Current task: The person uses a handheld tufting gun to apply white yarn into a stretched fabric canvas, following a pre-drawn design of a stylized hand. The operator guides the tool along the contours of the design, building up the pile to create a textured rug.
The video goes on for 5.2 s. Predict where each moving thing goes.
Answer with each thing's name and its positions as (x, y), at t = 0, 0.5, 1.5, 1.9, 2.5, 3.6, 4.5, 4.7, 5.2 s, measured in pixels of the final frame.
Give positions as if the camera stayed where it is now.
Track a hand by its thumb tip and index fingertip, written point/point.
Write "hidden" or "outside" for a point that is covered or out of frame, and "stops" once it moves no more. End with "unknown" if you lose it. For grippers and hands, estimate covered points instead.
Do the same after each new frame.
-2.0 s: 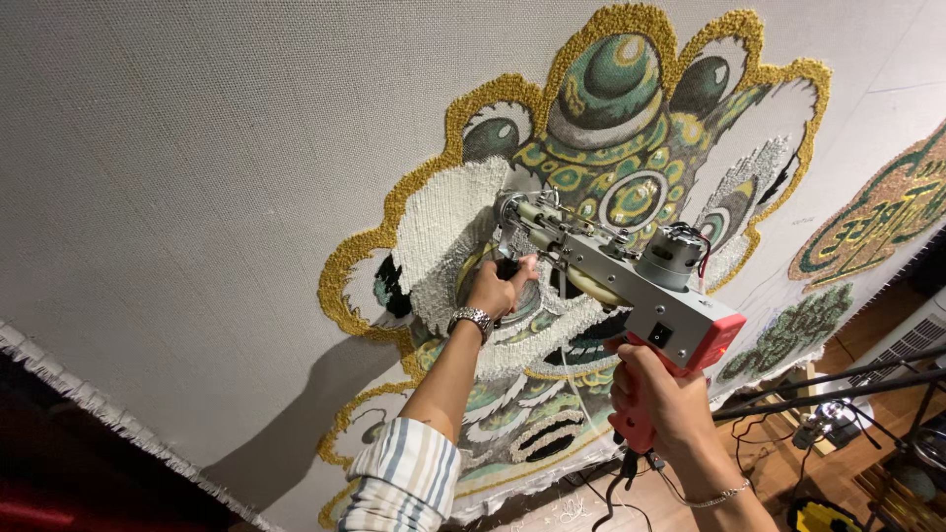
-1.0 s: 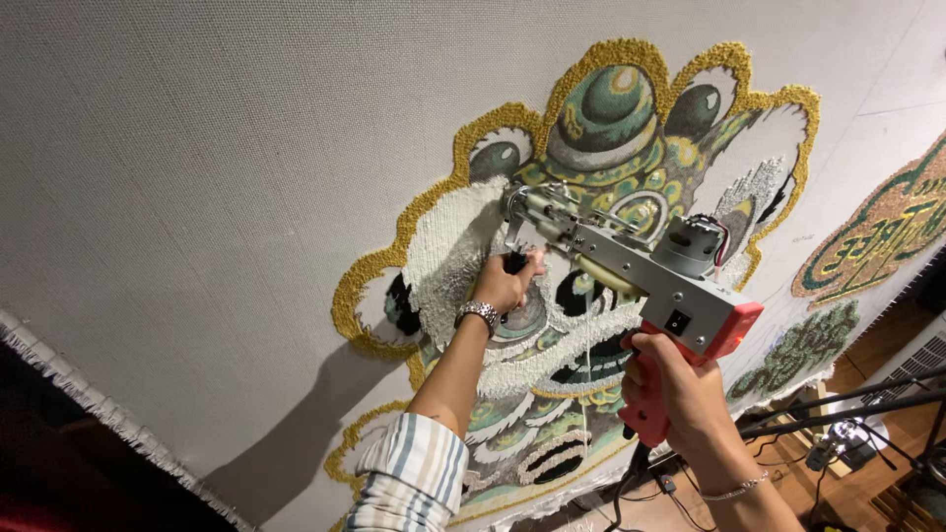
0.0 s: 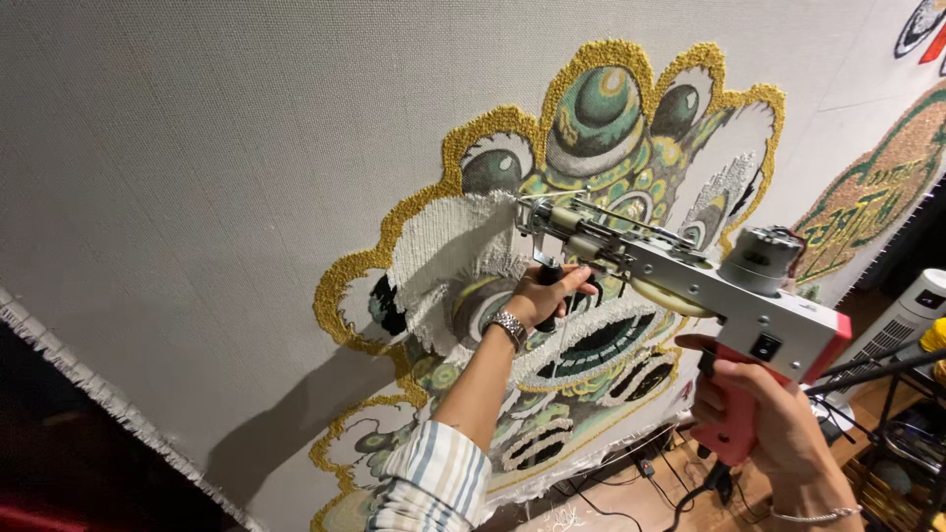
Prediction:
grey and red tufting gun: (707, 290) (731, 318) (665, 325) (659, 324) (620, 314) (609, 307) (684, 329) (698, 336) (675, 341)
left hand: (588, 273)/(589, 275) (606, 301)/(605, 300) (563, 327)/(568, 330) (562, 324)/(562, 327) (541, 302)/(540, 306) (525, 282)/(526, 288) (583, 316)/(579, 317) (589, 321)/(587, 323) (578, 330)/(563, 313)
right hand: (723, 363)/(698, 352) (754, 394)/(704, 375) (685, 386)/(650, 376) (679, 379)/(646, 371) (619, 363)/(605, 356) (604, 355)/(596, 359) (708, 395)/(677, 385) (726, 405)/(694, 391) (698, 401)/(686, 403)

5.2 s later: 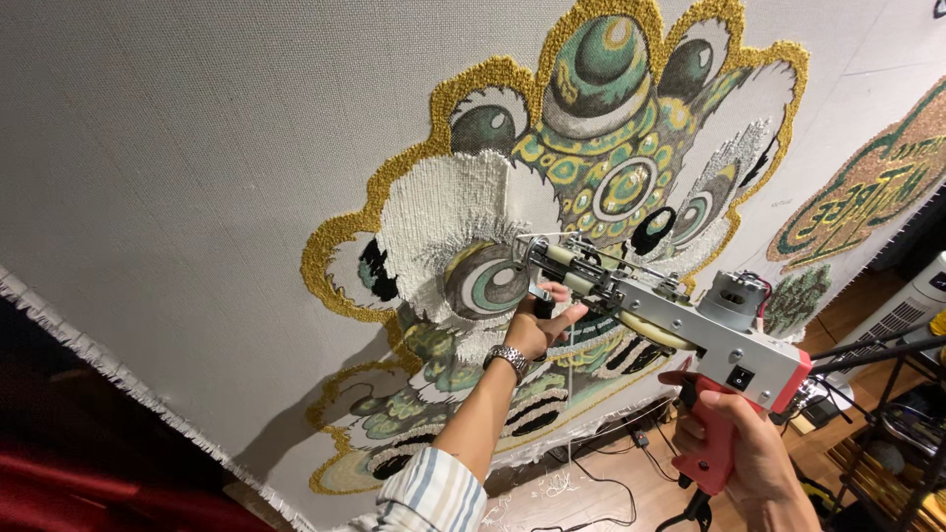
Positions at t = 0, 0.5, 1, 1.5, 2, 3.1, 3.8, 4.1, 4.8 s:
grey and red tufting gun: (686, 325) (681, 319) (671, 304) (662, 295) (682, 303) (650, 279) (615, 292) (620, 286) (618, 279)
left hand: (580, 309)/(564, 290) (573, 303)/(572, 308) (565, 300)/(557, 309) (562, 290)/(561, 290) (565, 299)/(566, 302) (550, 285)/(544, 288) (497, 269)/(487, 280) (500, 264)/(491, 274) (495, 259)/(485, 272)
right hand: (708, 394)/(694, 393) (704, 386)/(687, 380) (691, 368)/(675, 370) (683, 355)/(667, 360) (711, 365)/(663, 360) (661, 341)/(639, 338) (611, 345)/(613, 352) (615, 343)/(616, 349) (611, 341)/(606, 346)

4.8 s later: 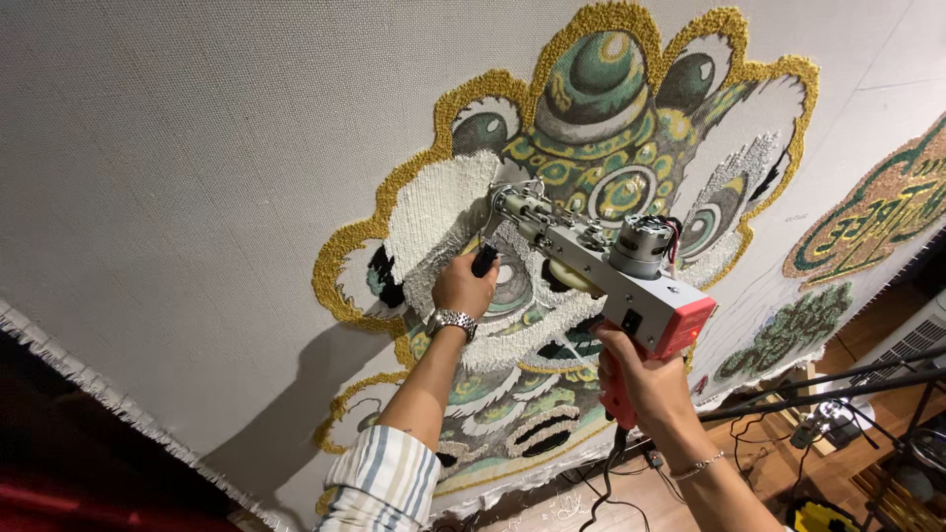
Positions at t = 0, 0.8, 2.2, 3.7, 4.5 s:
grey and red tufting gun: (612, 278) (619, 261) (732, 301) (652, 315) (615, 298)
left hand: (497, 261)/(488, 274) (498, 245)/(490, 255) (603, 281)/(596, 293) (557, 317)/(556, 322) (533, 288)/(533, 294)
right hand: (604, 333)/(600, 339) (609, 319)/(606, 322) (759, 384)/(704, 356) (667, 368)/(642, 364) (610, 345)/(597, 341)

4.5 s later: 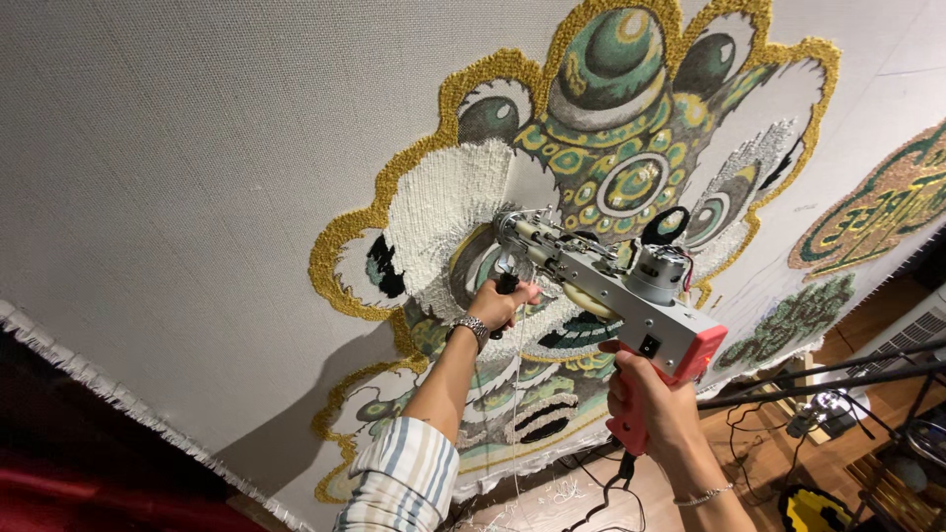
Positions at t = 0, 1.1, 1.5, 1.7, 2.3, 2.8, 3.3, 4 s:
grey and red tufting gun: (625, 301) (626, 296) (628, 296) (628, 291) (637, 282) (641, 273) (650, 266) (677, 279)
left hand: (537, 287)/(536, 294) (531, 267)/(533, 272) (528, 264)/(515, 283) (530, 259)/(522, 280) (530, 251)/(519, 270) (532, 246)/(516, 271) (531, 235)/(518, 265) (567, 255)/(562, 240)
right hand: (622, 356)/(606, 350) (620, 350)/(611, 356) (622, 348)/(623, 354) (621, 346)/(609, 347) (629, 340)/(619, 350) (634, 335)/(625, 348) (638, 333)/(628, 344) (677, 353)/(663, 342)

